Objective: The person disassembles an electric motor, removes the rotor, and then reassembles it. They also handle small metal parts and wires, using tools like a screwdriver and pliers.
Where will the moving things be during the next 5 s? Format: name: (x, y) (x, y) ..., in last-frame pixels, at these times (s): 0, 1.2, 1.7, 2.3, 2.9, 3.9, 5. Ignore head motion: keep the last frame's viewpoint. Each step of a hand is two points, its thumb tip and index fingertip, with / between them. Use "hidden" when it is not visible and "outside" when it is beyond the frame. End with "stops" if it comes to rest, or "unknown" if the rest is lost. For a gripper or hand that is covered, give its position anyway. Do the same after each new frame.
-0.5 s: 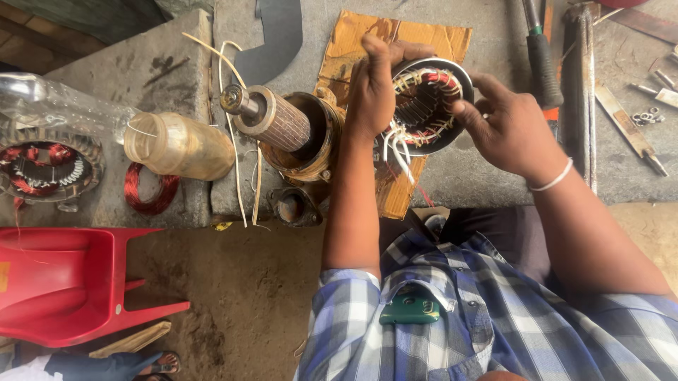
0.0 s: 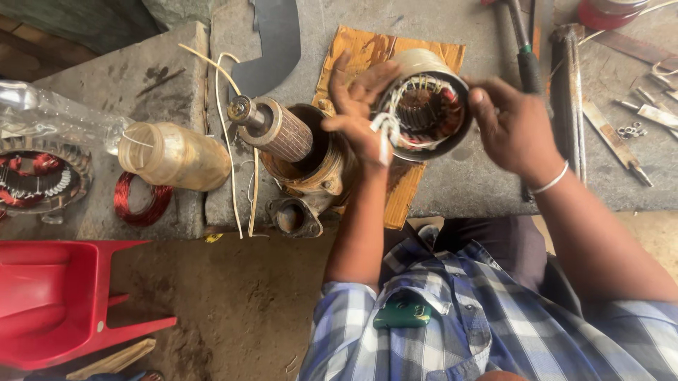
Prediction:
cylindrical motor stator with copper windings and white leads: (422, 106) (445, 105) (450, 104) (453, 97) (450, 102) (455, 93) (450, 100)
screwdriver with metal shaft: hidden hidden (512, 153) (467, 117) (480, 123) (453, 112) (463, 110)
left hand: (325, 128)/(350, 52) (415, 99)/(392, 66) (433, 103)/(409, 74) (443, 98)/(419, 72) (437, 105)/(414, 83) (438, 95)/(412, 73) (428, 98)/(403, 77)
right hand: (472, 94)/(468, 86) (580, 123)/(565, 131) (588, 183)/(506, 162) (511, 178)/(486, 182) (563, 193)/(525, 191) (485, 182)/(464, 178) (533, 162)/(495, 174)

